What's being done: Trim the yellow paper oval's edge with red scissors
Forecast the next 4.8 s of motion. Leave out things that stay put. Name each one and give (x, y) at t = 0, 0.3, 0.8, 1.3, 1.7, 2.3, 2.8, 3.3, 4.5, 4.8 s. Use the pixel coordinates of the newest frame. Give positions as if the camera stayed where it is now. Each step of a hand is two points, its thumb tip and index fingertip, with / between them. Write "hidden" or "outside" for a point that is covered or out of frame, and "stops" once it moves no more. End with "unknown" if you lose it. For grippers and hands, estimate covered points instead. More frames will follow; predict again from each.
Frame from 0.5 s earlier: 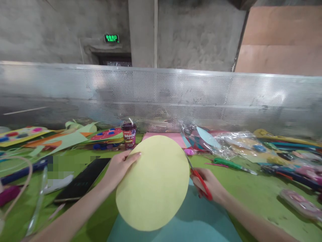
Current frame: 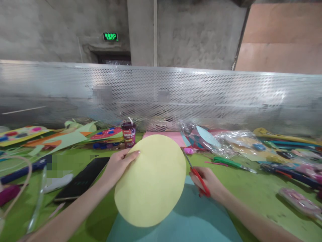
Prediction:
yellow paper oval: (151, 180) (151, 182) (151, 184) (151, 185) (151, 189) stops

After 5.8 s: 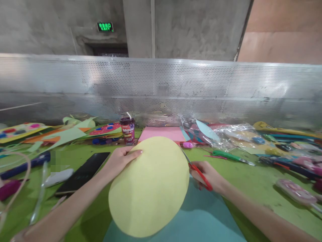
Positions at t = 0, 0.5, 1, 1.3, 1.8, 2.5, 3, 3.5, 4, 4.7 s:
yellow paper oval: (149, 186) (148, 187) (149, 188) (148, 188) (149, 190) (158, 193) (161, 170) (159, 192) (159, 194) (157, 195)
red scissors: (197, 172) (199, 172) (198, 173) (198, 172) (199, 173) (196, 163) (201, 161) (202, 168) (202, 171) (202, 172)
left hand: (143, 152)/(144, 153) (142, 152)/(143, 154) (143, 152)/(143, 156) (143, 152)/(144, 156) (144, 153)/(144, 157) (147, 156)/(149, 154) (144, 153)/(145, 153) (146, 160)/(147, 163) stops
right hand: (190, 172)/(190, 177) (190, 170)/(194, 176) (190, 172)/(191, 178) (190, 172)/(191, 178) (189, 171)/(191, 177) (186, 163)/(191, 166) (192, 157)/(197, 164) (199, 172)/(200, 174) (198, 174)/(198, 176) (199, 175)/(200, 176)

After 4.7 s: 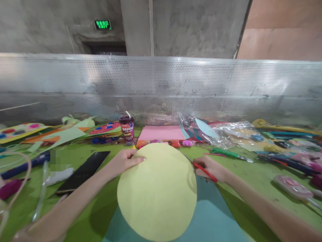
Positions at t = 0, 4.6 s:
yellow paper oval: (157, 192) (85, 155)
red scissors: (201, 169) (217, 159)
large light blue paper sheet: (202, 216) (61, 92)
left hand: (145, 159)/(146, 161) (92, 133)/(106, 126)

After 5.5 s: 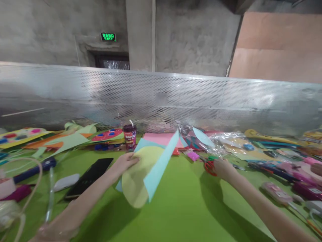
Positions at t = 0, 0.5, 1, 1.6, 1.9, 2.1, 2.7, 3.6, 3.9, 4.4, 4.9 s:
yellow paper oval: (139, 175) (168, 203) (173, 200) (174, 200) (174, 198) (174, 199) (175, 199) (173, 207) (177, 212) (171, 170) (165, 167)
red scissors: (211, 167) (211, 167) (211, 167) (211, 167) (211, 167) (211, 167) (211, 167) (218, 159) (189, 165) (199, 157) (198, 168)
large light blue paper sheet: (160, 163) (207, 206) (179, 198) (179, 200) (178, 197) (178, 199) (177, 195) (178, 205) (175, 206) stops
left hand: (140, 157)/(141, 156) (151, 178)/(145, 178) (159, 192)/(160, 171) unknown

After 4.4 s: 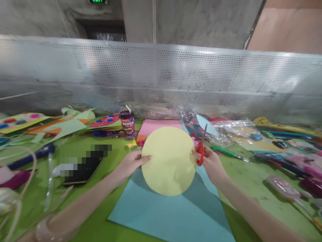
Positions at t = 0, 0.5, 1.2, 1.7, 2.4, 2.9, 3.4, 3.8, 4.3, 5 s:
yellow paper oval: (169, 161) (162, 157) (163, 158) (162, 159) (162, 159) (162, 160) (162, 160) (160, 159) (160, 161) (161, 163)
red scissors: (201, 149) (198, 161) (198, 163) stops
left hand: (151, 156)/(153, 154) (145, 150)/(145, 151) (145, 150)/(146, 151) (145, 150)/(146, 152) (145, 150)/(146, 151) (145, 150)/(147, 152) (145, 150)/(146, 151) (144, 149)/(146, 148) (145, 149)/(146, 151) (145, 150)/(147, 152)
right hand: (192, 151)/(194, 150) (191, 157)/(193, 161) (192, 161)/(194, 164) stops

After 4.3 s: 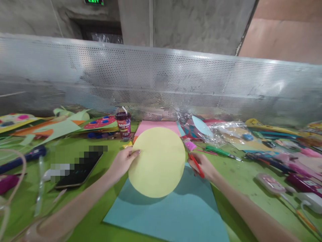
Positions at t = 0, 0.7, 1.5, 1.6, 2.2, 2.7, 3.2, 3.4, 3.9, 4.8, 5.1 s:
yellow paper oval: (157, 162) (158, 164) (157, 164) (157, 164) (158, 165) (156, 164) (154, 163) (154, 163) (154, 168) stops
left hand: (142, 150)/(142, 152) (142, 151)/(143, 153) (142, 151)/(143, 153) (142, 152)/(143, 153) (142, 151)/(142, 154) (141, 151)/(142, 153) (139, 147)/(139, 153) (138, 147)/(138, 153) (139, 148)/(137, 156) stops

